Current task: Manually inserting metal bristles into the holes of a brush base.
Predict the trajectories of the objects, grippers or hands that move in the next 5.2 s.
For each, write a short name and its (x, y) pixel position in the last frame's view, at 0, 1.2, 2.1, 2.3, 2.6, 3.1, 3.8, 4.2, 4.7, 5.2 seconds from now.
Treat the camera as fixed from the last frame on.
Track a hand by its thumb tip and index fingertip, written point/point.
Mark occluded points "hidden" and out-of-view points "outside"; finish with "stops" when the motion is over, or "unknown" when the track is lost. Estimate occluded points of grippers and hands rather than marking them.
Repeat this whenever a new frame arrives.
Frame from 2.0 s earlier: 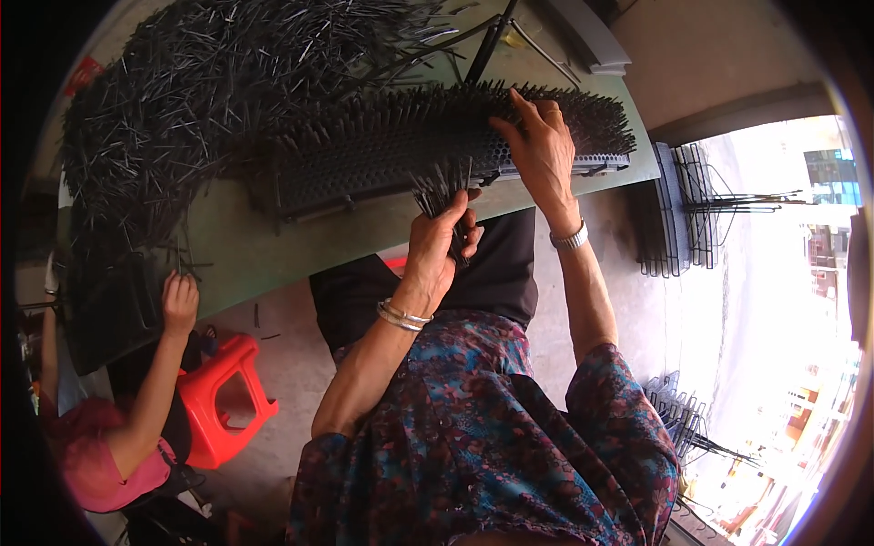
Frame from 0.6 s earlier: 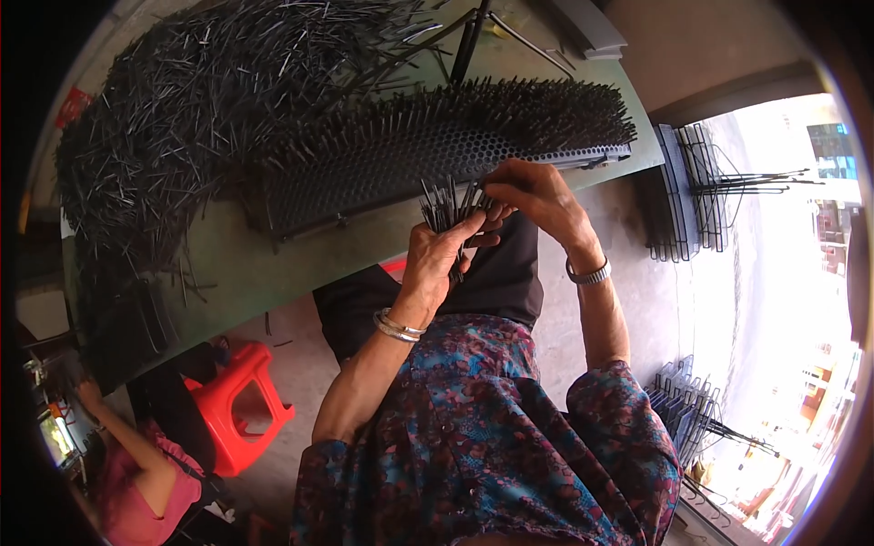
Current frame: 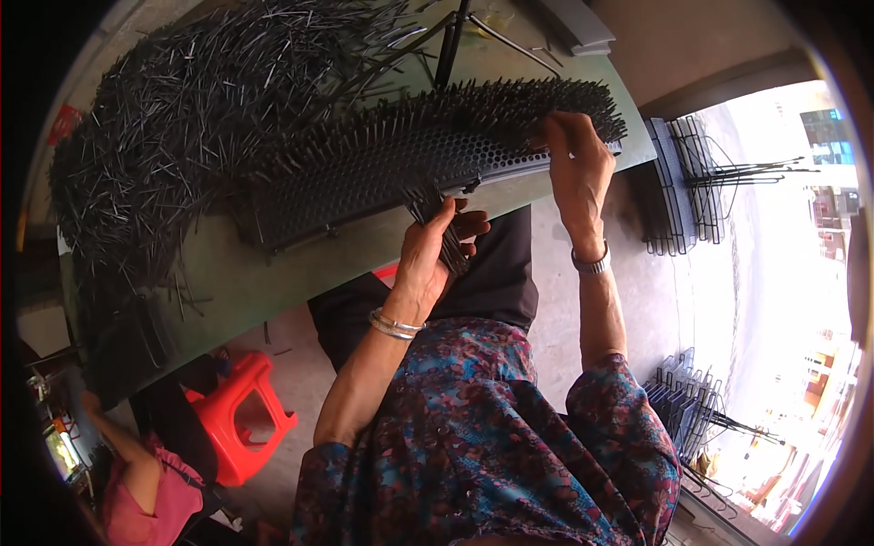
bundle of thin dark metal bristles: (436, 220) (423, 219) (429, 218) (431, 218) (430, 219) (439, 222) (426, 229) (420, 216) (410, 211) (421, 215)
left hand: (449, 195)/(463, 205) (438, 201)/(452, 205) (444, 204)/(460, 208) (447, 204)/(462, 209) (447, 207)/(463, 212) (459, 213)/(474, 220) (448, 203)/(467, 215) (430, 196)/(445, 198) (428, 199)/(441, 199) (444, 205)/(454, 207)
right hand: (550, 125)/(553, 121) (534, 116)/(537, 117) (513, 123)/(513, 117) (506, 120)/(506, 114) (510, 121)/(514, 116) (509, 130)/(520, 129) (539, 176)/(538, 175) (555, 136)/(556, 137) (537, 130)/(541, 130) (520, 138)/(525, 127)

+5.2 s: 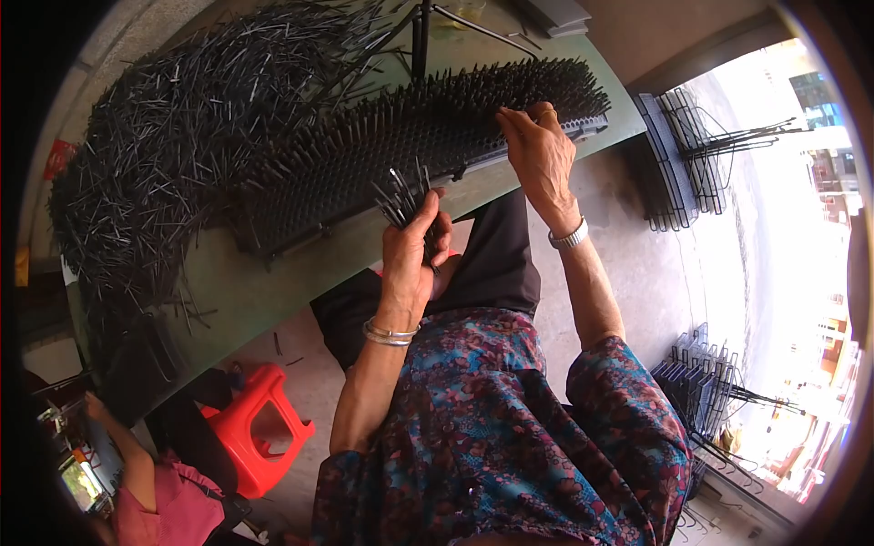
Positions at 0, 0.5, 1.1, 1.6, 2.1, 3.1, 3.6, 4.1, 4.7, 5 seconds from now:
bundle of thin dark metal bristles: (411, 206) (419, 215) (400, 207) (407, 207) (409, 206) (398, 212) (408, 208) (412, 208) (425, 214) (427, 215)
left hand: (432, 194)/(443, 195) (444, 201)/(456, 213) (419, 190)/(433, 197) (419, 195)/(434, 198) (427, 195)/(441, 200) (416, 197)/(429, 197) (425, 199)/(438, 199) (431, 200)/(445, 202) (443, 204)/(459, 207) (446, 206)/(463, 212)
right hand: (501, 121)/(506, 110) (451, 183)/(449, 180) (499, 131)/(499, 126) (487, 116)/(490, 111) (481, 120)/(486, 106) (526, 135)/(530, 132) (513, 111)/(516, 113) (490, 114)/(494, 111) (489, 112)/(492, 109) (497, 112)/(503, 111)

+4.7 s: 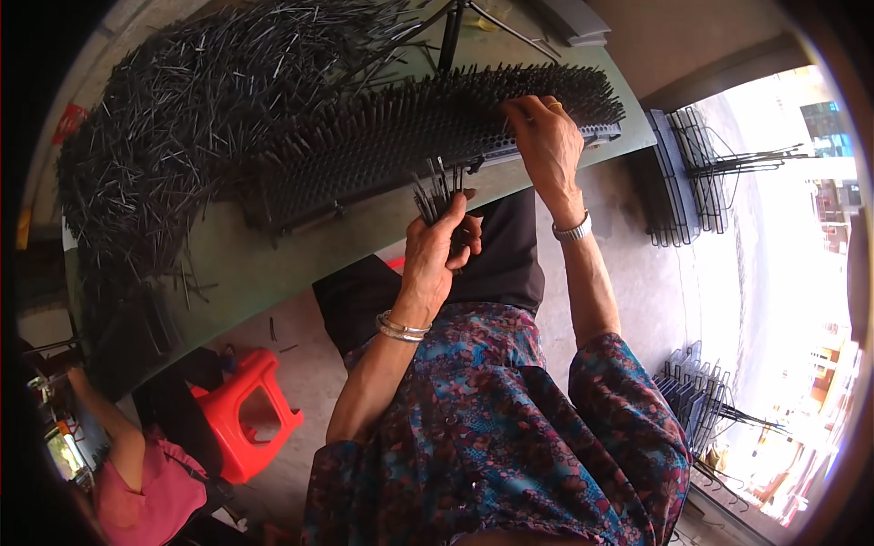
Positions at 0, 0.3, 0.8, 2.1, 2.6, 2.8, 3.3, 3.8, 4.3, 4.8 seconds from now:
bundle of thin dark metal bristles: (441, 202) (442, 203) (446, 206) (441, 210) (418, 200) stops
left hand: (460, 193)/(474, 198) (463, 195)/(478, 204) (468, 197)/(478, 208) (463, 199)/(477, 211) (427, 185)/(447, 189) (428, 187)/(445, 191) (432, 188)/(448, 192) stops
right hand: (510, 109)/(513, 107) (517, 110)/(523, 110) (484, 172)/(488, 171) (477, 177)/(476, 179) (506, 84)/(510, 84) (497, 88)/(498, 87) (478, 77)/(481, 75) (476, 85)/(479, 80) stops

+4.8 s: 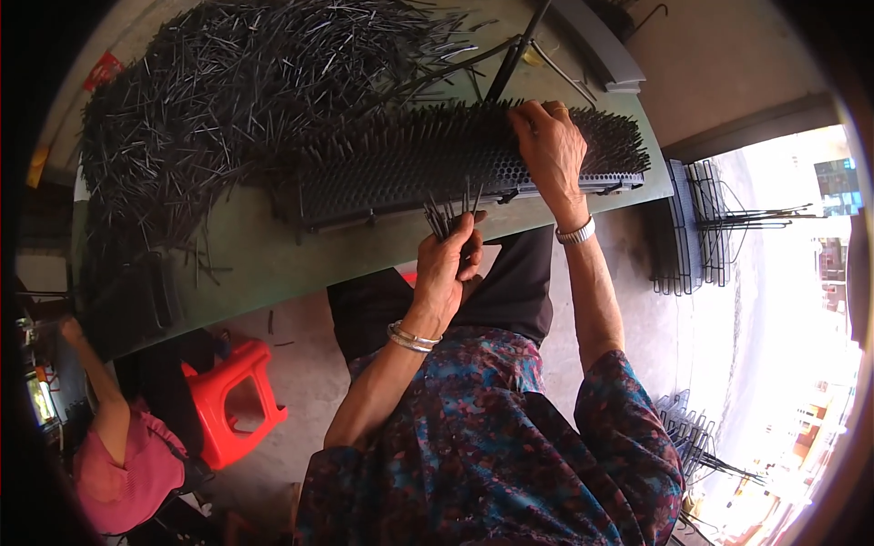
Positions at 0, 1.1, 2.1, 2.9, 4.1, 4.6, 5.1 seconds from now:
right hand: (516, 116)/(522, 114) (491, 189)/(490, 196) (560, 148)/(563, 146) (551, 130)/(556, 130) (547, 125)/(551, 123) (543, 125)/(546, 122) (540, 126)/(542, 122)

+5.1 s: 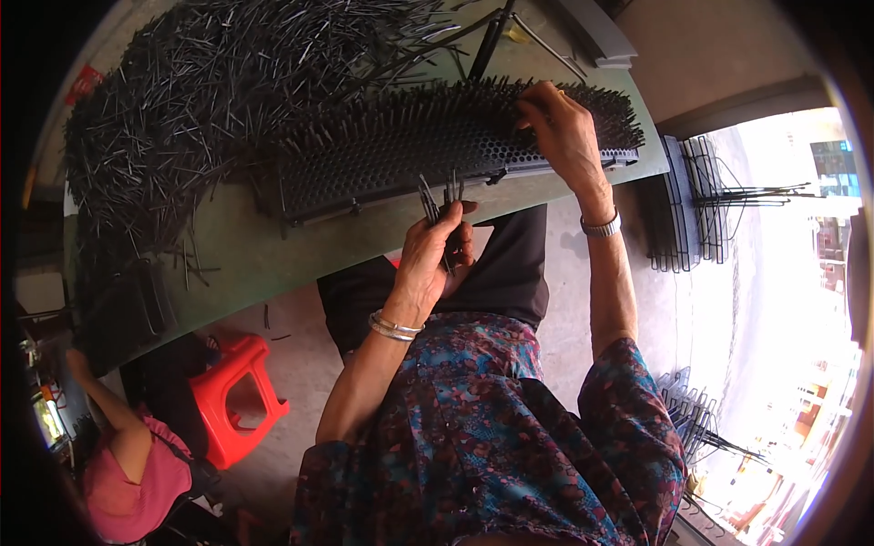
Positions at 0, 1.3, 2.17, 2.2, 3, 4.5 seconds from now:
bundle of thin dark metal bristles: (441, 206) (442, 210) (449, 205) (449, 206) (444, 209) (461, 214)
left hand: (457, 202)/(473, 209) (456, 204)/(475, 213) (469, 201)/(485, 208) (470, 201)/(486, 208) (471, 198)/(483, 205) (478, 208)/(489, 216)
right hand: (528, 103)/(530, 98) (520, 118)/(522, 114) (507, 150)/(514, 142) (493, 166)/(499, 158) (538, 173)/(535, 174) (532, 139)/(537, 133)

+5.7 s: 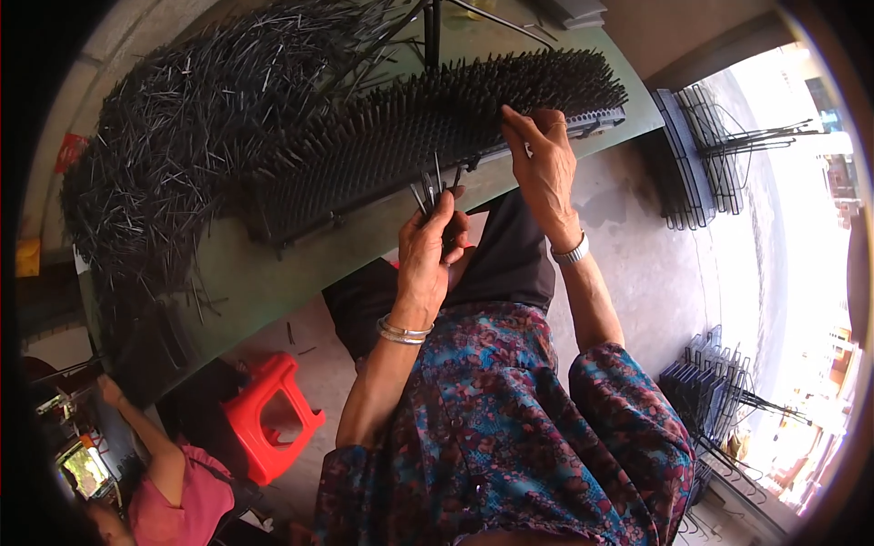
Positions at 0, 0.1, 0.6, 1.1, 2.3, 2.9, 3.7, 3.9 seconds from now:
bundle of thin dark metal bristles: (436, 198) (433, 199) (439, 204) (409, 195) (413, 197) (420, 195) (409, 196) (424, 182)
left hand: (446, 192)/(461, 195) (447, 194)/(462, 195) (453, 196)/(469, 204) (419, 184)/(445, 197) (420, 192)/(444, 197) (430, 191)/(456, 198) (419, 183)/(447, 192) (424, 182)/(448, 182)
right hand: (507, 129)/(511, 111) (496, 141)/(503, 121) (467, 188)/(466, 184) (492, 131)/(494, 129) (469, 98)/(474, 94) (455, 116)/(459, 98) (494, 112)/(494, 109) (493, 91)/(495, 86)

